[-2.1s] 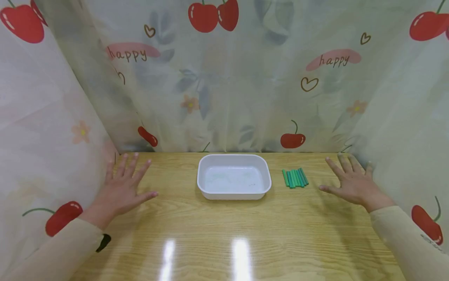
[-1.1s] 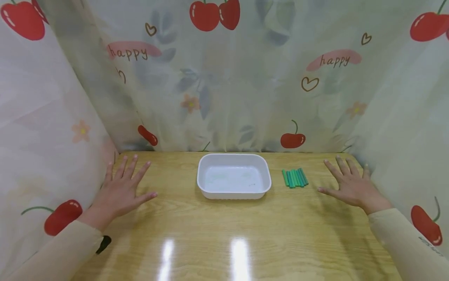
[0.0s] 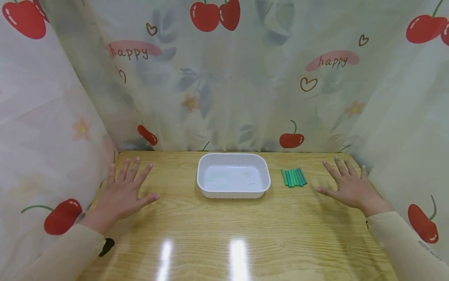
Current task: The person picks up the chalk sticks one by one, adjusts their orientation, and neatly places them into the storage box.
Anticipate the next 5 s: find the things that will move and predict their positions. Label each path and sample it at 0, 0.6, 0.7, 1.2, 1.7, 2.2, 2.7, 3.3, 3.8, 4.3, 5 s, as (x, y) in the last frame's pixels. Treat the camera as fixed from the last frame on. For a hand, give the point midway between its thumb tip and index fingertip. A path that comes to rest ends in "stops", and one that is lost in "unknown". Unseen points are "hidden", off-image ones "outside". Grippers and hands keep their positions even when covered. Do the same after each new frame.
left hand: (158, 178) (162, 179) (163, 180) (173, 179) (184, 178) (195, 176) (206, 174) (207, 175) unknown

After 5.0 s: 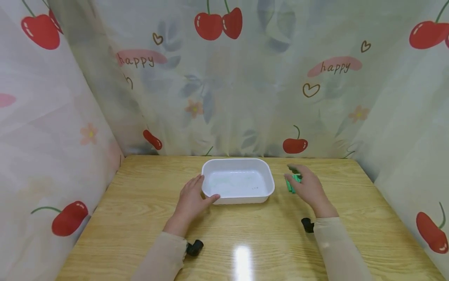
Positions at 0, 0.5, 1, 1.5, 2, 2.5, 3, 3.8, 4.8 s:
green chalk stick: (307, 181) (307, 181) (307, 181) (307, 181) (307, 181) (308, 182) (313, 185) (314, 185) (300, 170)
right hand: (284, 168) (296, 165) (300, 165) (302, 167) (302, 171) (302, 174) (306, 178) (308, 177) (296, 162)

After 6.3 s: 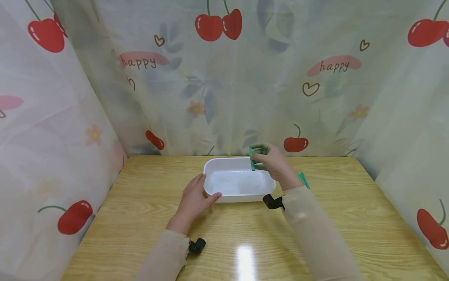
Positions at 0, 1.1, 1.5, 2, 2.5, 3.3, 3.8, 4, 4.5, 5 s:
green chalk stick: (252, 159) (224, 172) (222, 175) (219, 180) stops
right hand: (250, 152) (224, 166) (222, 171) (220, 174) (219, 173) (232, 168) (245, 168) (251, 167) (265, 167) (281, 167)

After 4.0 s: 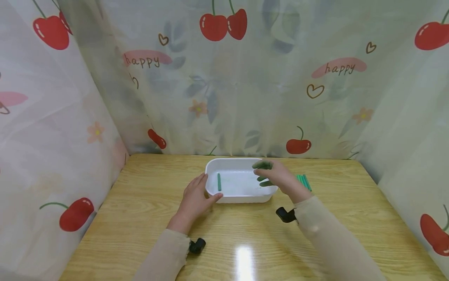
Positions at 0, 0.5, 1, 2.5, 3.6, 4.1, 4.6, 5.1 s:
right hand: (253, 169) (267, 168) (283, 169) (304, 170) (303, 176) (306, 180) (308, 179) (308, 175)

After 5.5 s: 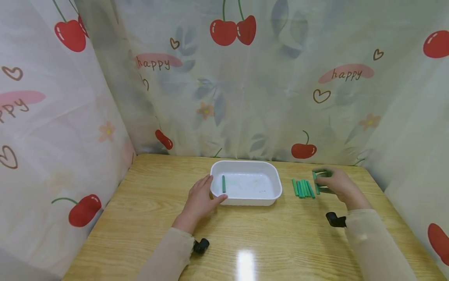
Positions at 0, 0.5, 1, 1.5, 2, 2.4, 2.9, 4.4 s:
green chalk stick: (316, 183) (307, 176) (293, 171) (273, 166) (257, 163) (243, 162) (233, 170) (227, 183)
right hand: (310, 173) (302, 166) (289, 160) (271, 157) (255, 156) (242, 155) (233, 164) (230, 175)

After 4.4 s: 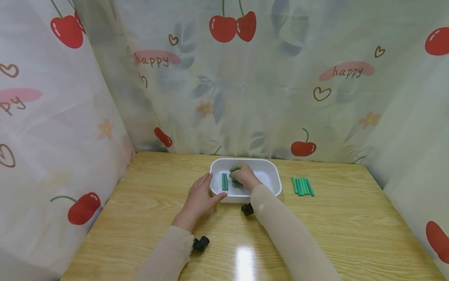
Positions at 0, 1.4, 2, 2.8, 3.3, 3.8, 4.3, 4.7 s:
right hand: (230, 173) (249, 165) (265, 163) (290, 162) (301, 166) (308, 168) (309, 172) (307, 178)

